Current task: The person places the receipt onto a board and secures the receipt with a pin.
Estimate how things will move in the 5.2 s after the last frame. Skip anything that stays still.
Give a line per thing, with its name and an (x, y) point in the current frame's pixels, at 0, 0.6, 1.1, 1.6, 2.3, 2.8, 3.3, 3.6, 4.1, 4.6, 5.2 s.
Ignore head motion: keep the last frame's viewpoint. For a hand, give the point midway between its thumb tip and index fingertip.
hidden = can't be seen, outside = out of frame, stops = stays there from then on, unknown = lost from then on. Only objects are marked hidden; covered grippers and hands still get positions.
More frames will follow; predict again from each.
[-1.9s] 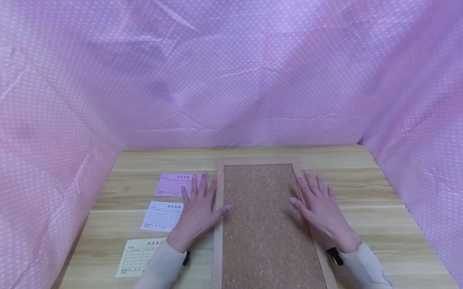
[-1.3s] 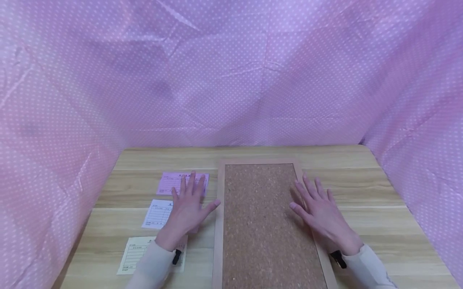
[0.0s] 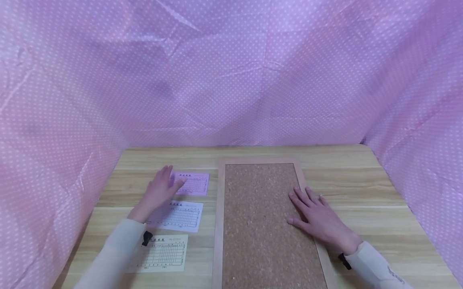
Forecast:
left hand: (173, 173) (166, 170) (162, 175) (161, 177) (162, 177) (162, 179) (162, 179) (161, 180) (162, 180) (163, 180) (154, 172)

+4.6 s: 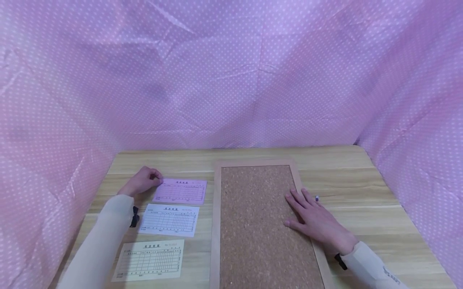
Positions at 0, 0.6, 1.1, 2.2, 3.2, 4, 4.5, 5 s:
pink paper receipt: (180, 191) (176, 186) (176, 182) (193, 180) (218, 182) (240, 186) (246, 187) (250, 188)
left hand: (158, 183) (149, 175) (149, 170) (162, 169) (186, 173) (209, 177) (215, 177) (219, 178)

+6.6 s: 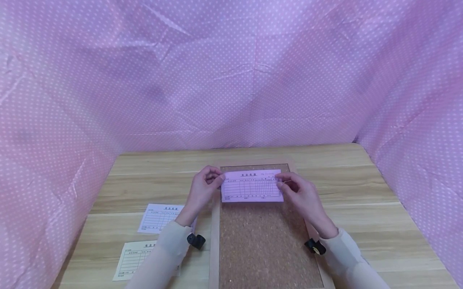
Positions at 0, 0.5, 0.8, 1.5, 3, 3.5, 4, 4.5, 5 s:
left hand: (221, 176) (223, 173) (227, 180) (228, 179) (229, 175) stops
right hand: (277, 183) (279, 180) (278, 179) (278, 176) (277, 172) (275, 171) stops

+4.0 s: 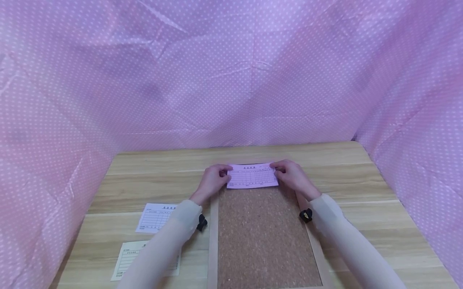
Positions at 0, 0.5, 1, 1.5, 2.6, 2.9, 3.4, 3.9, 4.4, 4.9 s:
right hand: (273, 170) (273, 170) (271, 170) (271, 171) (269, 174) (270, 175) (270, 175) (270, 176) (280, 173) (295, 175)

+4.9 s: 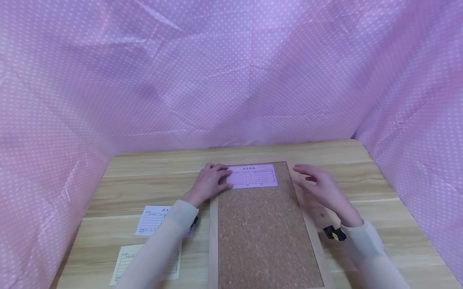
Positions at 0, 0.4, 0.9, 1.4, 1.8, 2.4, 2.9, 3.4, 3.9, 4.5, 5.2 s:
small pale push pin: (322, 215) (322, 215) (322, 215) (322, 215) (322, 215) (322, 215) (322, 214) (322, 216) (323, 214) (317, 205) (303, 193)
right hand: (295, 175) (309, 182) (322, 193) (329, 203) (327, 213) (324, 216) (323, 216) (324, 218) (325, 217) (320, 209) (304, 195)

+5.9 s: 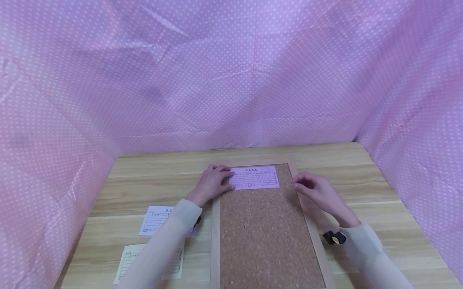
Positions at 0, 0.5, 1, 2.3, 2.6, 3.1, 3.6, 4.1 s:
small pale push pin: (292, 183) (285, 177) (278, 173) (263, 165) (260, 165) (258, 165) (256, 165) (253, 167)
right hand: (293, 186) (285, 180) (278, 176) (263, 166) (261, 166) (258, 166) (256, 166) (253, 167)

